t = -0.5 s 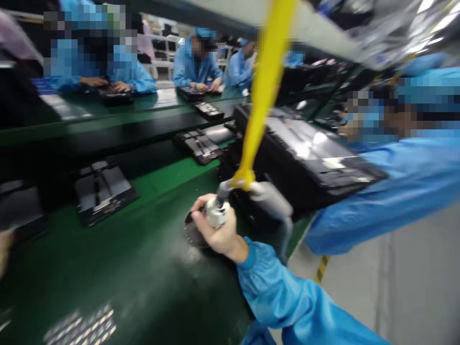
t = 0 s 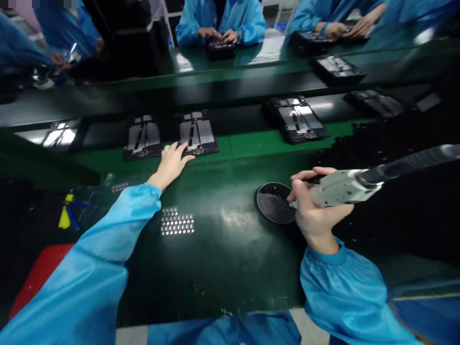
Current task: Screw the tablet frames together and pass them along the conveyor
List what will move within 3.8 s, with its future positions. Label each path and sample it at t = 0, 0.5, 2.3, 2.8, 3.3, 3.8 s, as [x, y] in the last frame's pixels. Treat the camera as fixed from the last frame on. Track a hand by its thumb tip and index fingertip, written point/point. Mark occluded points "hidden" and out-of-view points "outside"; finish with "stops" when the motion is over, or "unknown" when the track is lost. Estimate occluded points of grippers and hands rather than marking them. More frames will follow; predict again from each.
black and silver tablet frame: [197, 132] [207, 163] [224, 224] [225, 219] [233, 214] [235, 213]
left hand: [192, 156]/[187, 144] [196, 184]/[193, 171] [208, 235]/[209, 230] [207, 234]/[207, 215] [214, 235]/[206, 222] [215, 236]/[207, 225]

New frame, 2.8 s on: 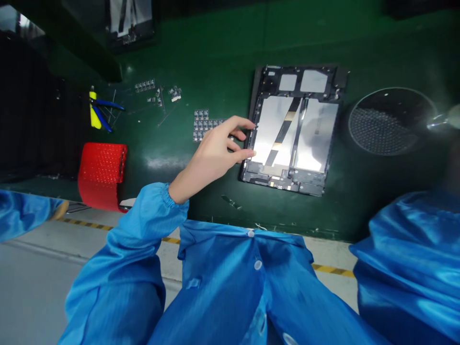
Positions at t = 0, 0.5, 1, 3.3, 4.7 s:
pale green electric screwdriver: hidden hidden outside [371, 69] hidden
black and silver tablet frame: [293, 129] [312, 121] [314, 120] [282, 134] [307, 128]
left hand: [250, 154]/[254, 131] [262, 155]/[252, 140] [263, 156]/[254, 143] [260, 159]/[258, 140] [264, 154]/[253, 135]

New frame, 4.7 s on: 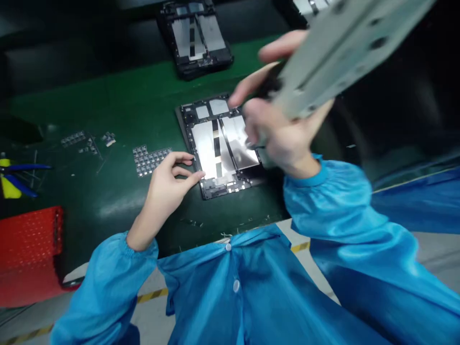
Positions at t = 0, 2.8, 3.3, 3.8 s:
black and silver tablet frame: [223, 146] [213, 153] [69, 72] [67, 77]
black and silver tablet frame: [196, 38] [196, 38] [196, 38] [148, 44]
left hand: [205, 173]/[192, 159] [218, 186]/[202, 162] [47, 86]/[29, 79] [156, 93]/[139, 71]

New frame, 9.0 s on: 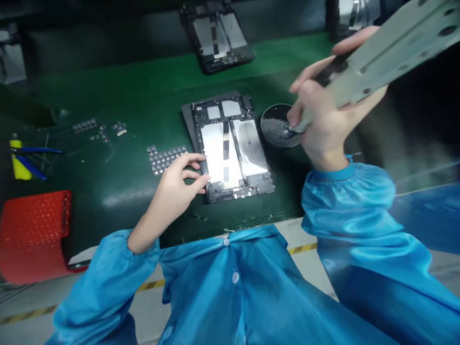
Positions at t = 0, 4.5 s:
black and silver tablet frame: [231, 149] [73, 53]
black and silver tablet frame: [218, 35] [179, 63]
left hand: [209, 175]/[205, 159] [173, 99]/[168, 85]

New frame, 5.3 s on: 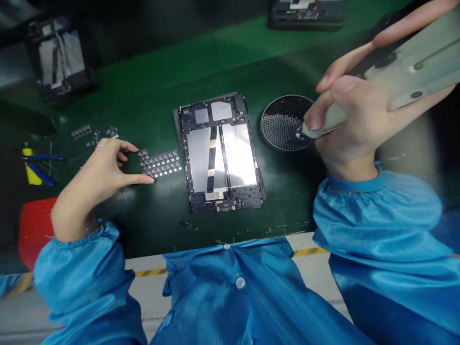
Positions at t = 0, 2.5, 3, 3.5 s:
black and silver tablet frame: [219, 153] [199, 161] [195, 160] [214, 163]
left hand: [154, 177]/[136, 152] [197, 184]/[194, 173] [197, 186]/[191, 179] [195, 186]/[184, 175]

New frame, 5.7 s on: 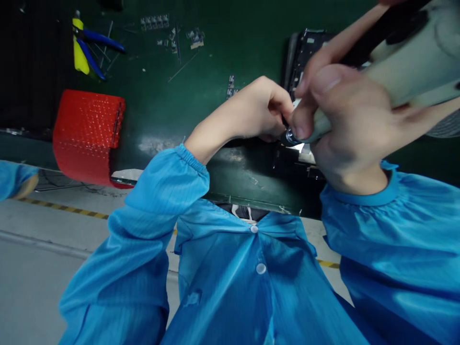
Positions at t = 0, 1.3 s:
black and silver tablet frame: [308, 101] outside
left hand: [272, 133]/[292, 129] outside

